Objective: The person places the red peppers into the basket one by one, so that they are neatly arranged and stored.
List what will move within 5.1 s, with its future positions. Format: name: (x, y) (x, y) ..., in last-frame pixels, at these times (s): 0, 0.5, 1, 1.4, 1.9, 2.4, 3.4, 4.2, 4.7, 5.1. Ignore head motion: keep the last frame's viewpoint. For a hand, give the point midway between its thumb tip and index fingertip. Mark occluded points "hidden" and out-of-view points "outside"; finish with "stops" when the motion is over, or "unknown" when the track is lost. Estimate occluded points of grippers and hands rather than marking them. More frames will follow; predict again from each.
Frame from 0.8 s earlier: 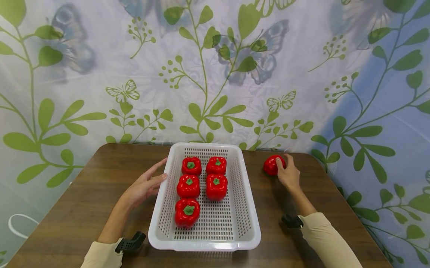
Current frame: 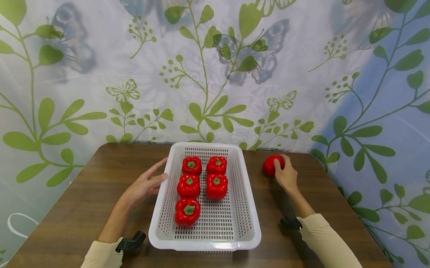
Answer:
red bell pepper: (273, 165) (272, 165) (269, 167) (267, 168) (267, 169) (267, 169) (268, 158) (246, 165) (233, 181) (225, 195)
right hand: (282, 157) (280, 158) (277, 162) (272, 164) (271, 163) (271, 163) (273, 151) (249, 160) (234, 178) (226, 194)

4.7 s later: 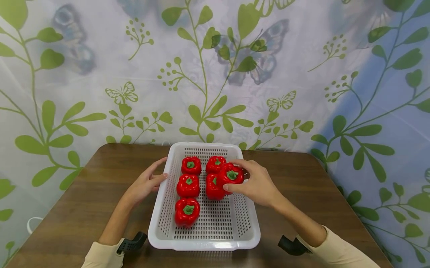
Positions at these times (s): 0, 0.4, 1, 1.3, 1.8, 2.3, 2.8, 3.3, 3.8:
red bell pepper: (230, 177) (222, 191) (219, 206) (219, 207) (217, 211) stops
right hand: (231, 174) (222, 190) (217, 205) (216, 208) (216, 211) (217, 212) (217, 212) (221, 202) (244, 174)

